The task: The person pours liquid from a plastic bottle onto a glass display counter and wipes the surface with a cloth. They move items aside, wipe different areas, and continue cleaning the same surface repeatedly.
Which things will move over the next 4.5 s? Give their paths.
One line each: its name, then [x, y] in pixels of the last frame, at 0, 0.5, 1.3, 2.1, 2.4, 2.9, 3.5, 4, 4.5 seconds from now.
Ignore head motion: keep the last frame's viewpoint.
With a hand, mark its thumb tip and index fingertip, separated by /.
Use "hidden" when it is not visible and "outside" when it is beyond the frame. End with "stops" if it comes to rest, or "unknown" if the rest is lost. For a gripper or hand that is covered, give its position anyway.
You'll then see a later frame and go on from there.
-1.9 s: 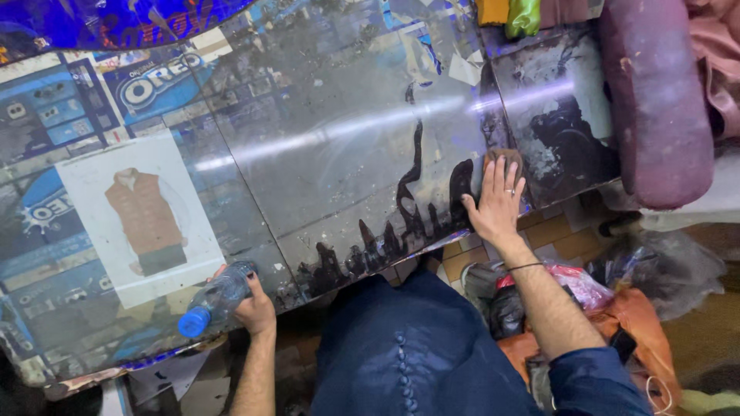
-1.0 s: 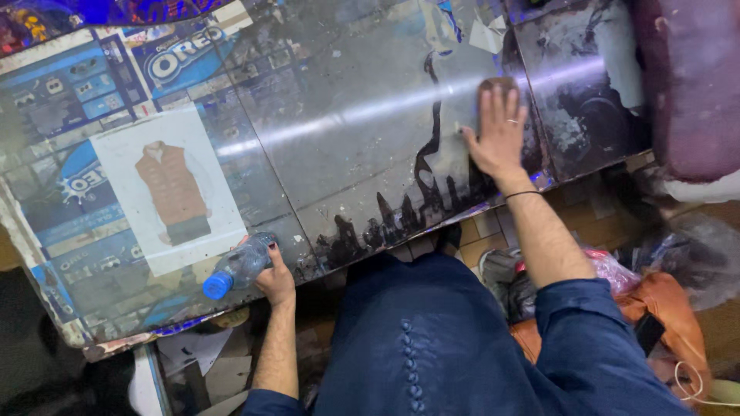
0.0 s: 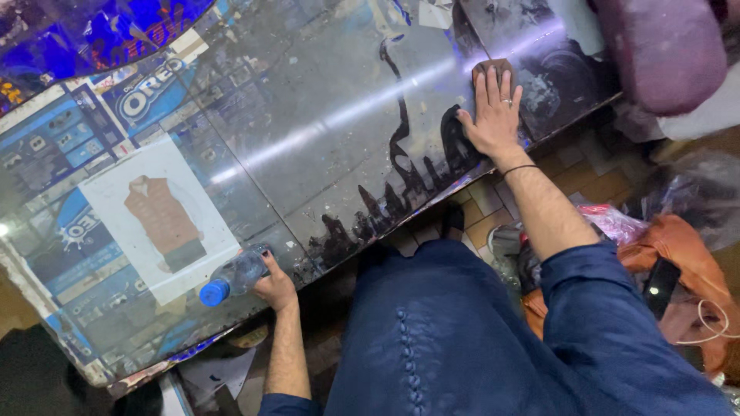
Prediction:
brown sponge pad: [493, 75] [340, 211] [596, 76] [555, 27] [472, 18] [470, 39] [512, 107] [462, 28] outside
clear plastic bottle with blue cap: [237, 275] [230, 280] [224, 292] [221, 298] [208, 306] [210, 306] [217, 300] stops
left hand: [264, 252]/[241, 253] [260, 256]/[239, 255] [249, 267]/[229, 268] [239, 270]/[219, 274] [235, 272]/[219, 273] [237, 262]/[216, 267] stops
right hand: [454, 111]/[481, 70] [350, 265]/[332, 222] [548, 100]/[588, 64] [507, 70]/[548, 22] [444, 78]/[462, 23] [452, 99]/[459, 46] [499, 165]/[502, 114] [445, 85]/[452, 31] [494, 22]/outside

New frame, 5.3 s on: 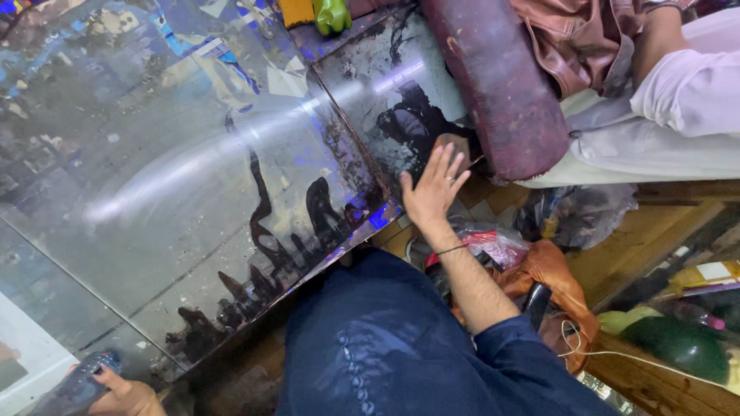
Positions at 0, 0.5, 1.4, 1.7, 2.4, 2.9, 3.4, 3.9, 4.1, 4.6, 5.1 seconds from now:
brown sponge pad: [451, 151] [425, 84] [394, 133] [405, 137] hidden hidden hidden hidden hidden hidden hidden
clear plastic bottle with blue cap: [72, 391] [69, 398] [65, 406] [73, 398] [242, 299] [307, 287] [354, 265] [369, 160] [417, 109] [425, 2] outside
left hand: [95, 364]/[71, 365] [96, 361]/[76, 363] [100, 357]/[78, 360] [109, 351]/[83, 357] [269, 291]/[236, 278] [308, 307]/[301, 265] [336, 293]/[341, 254] [385, 196]/[368, 147] [421, 149]/[405, 93] outside [349, 35]/outside
right hand: [402, 174]/[442, 147] [383, 123]/[415, 80] [385, 172]/[379, 139] [408, 151]/[397, 140] [261, 165]/[231, 135] [335, 294]/[309, 274] [388, 265]/[390, 224] [405, 191]/[402, 132] [396, 159]/[406, 128] [418, 63]/[444, 36] [377, 23]/outside

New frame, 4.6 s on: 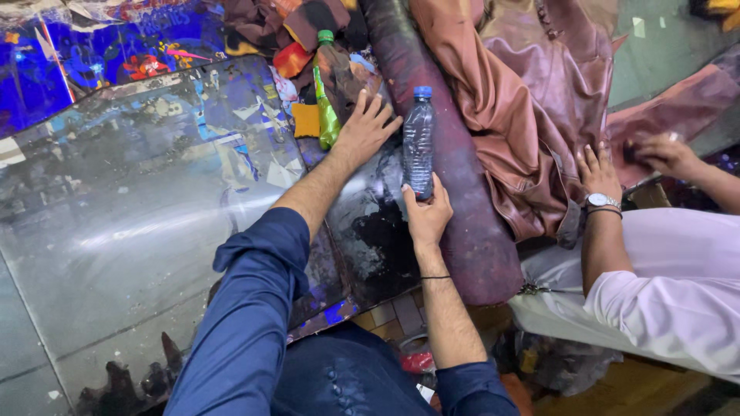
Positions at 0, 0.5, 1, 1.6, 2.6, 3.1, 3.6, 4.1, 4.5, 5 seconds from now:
clear plastic bottle with blue cap: [419, 144] [386, 117] [376, 104] [381, 118] stops
light blue cloth: hidden hidden hidden hidden [386, 14] [358, 246] [347, 307] [360, 363] [356, 336] [365, 337]
brown leather piece: [363, 97] [345, 92] [340, 88] [339, 120] stops
left hand: [387, 130]/[401, 111] [354, 154]/[358, 120] [358, 161]/[362, 130] [259, 300]/[255, 281] [263, 293]/[256, 275] [346, 257]/[351, 237] [323, 305]/[340, 294] [354, 336]/[361, 334] [345, 326]/[352, 335] [334, 305]/[343, 311]
right hand: [406, 187]/[431, 172] [379, 150]/[407, 136] [374, 141]/[402, 125] [365, 49]/[361, 47] outside [385, 196]/[383, 194] [369, 318]/[368, 308] [383, 336]/[392, 318] [349, 363]/[358, 356] [413, 319]/[409, 315]

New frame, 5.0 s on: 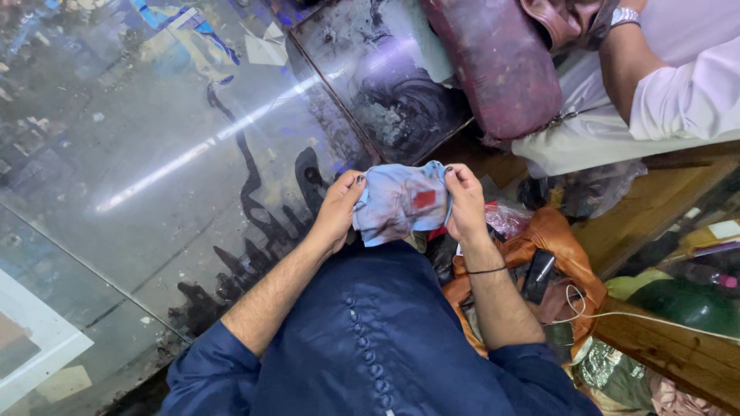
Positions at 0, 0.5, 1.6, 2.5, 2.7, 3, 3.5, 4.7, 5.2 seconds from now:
light blue cloth: [401, 202] [412, 118] [407, 83] [399, 78] [353, 54] [384, 130] [341, 71] [393, 141] [384, 140]
left hand: [362, 180]/[373, 184] [357, 180]/[354, 165] [113, 361]/[85, 394] [126, 339]/[101, 353] [123, 336]/[94, 350] [125, 337]/[95, 348] [123, 338]/[95, 347] [110, 346]/[91, 356] [110, 344]/[87, 356]
right hand: [445, 172]/[440, 169] [448, 70]/[445, 49] [381, 83]/[395, 41] [367, 95]/[369, 46] [318, 64]/[331, 17] [356, 155]/[354, 111] [305, 92]/[304, 35] [371, 164]/[363, 123] [359, 165]/[355, 117]

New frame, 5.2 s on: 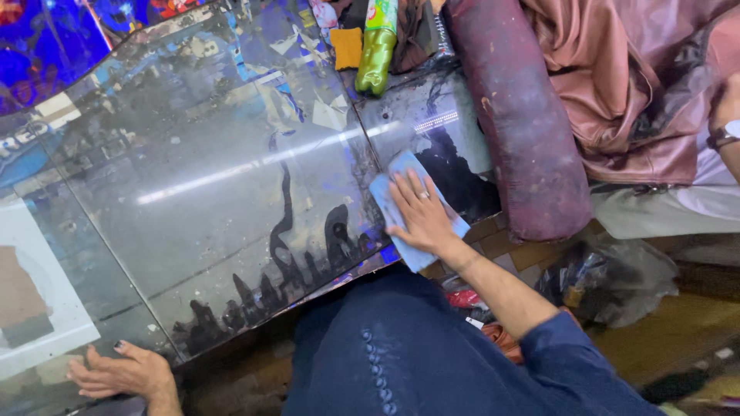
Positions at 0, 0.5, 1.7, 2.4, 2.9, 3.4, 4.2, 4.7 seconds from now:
light blue cloth: [417, 210] [427, 236] [450, 138] [401, 170] [400, 167] [471, 189] [480, 200] [405, 206]
left hand: [116, 340]/[92, 344] [111, 338]/[85, 344] [115, 341]/[90, 341] [123, 344]/[95, 344] [117, 340]/[95, 345] [116, 345]/[100, 347] [125, 340]/[107, 338] [138, 336]/[118, 338]
right hand: [388, 228]/[396, 183] [400, 257]/[404, 211] [418, 139]/[448, 101] [372, 187]/[381, 140] [371, 183]/[374, 136] [452, 185]/[484, 153] [469, 188]/[507, 168] [369, 204]/[393, 168]

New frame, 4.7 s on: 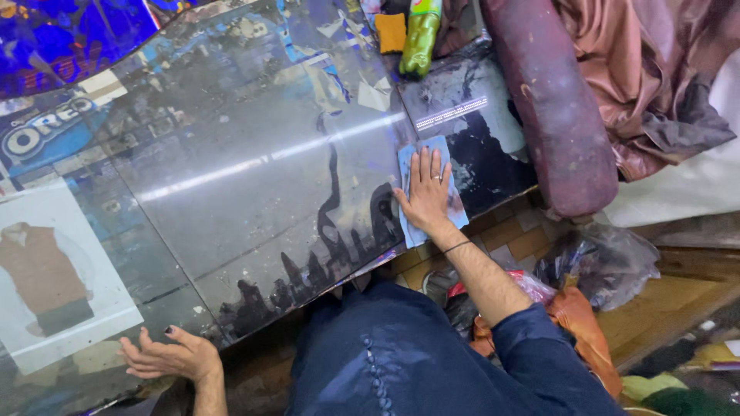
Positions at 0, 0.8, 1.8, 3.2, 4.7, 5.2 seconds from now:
light blue cloth: [430, 191] [341, 42] [331, 101] [316, 237] [398, 218] [290, 96]
left hand: [167, 326]/[144, 330] [177, 337]/[153, 342] [174, 332]/[153, 331] [190, 321]/[171, 308] [160, 332]/[138, 333] [157, 322]/[131, 326]
right hand: [394, 189]/[418, 154] [291, 38]/outside [286, 100]/[304, 57] [286, 251]/[303, 208] [391, 265]/[364, 233] [239, 111]/[245, 64]

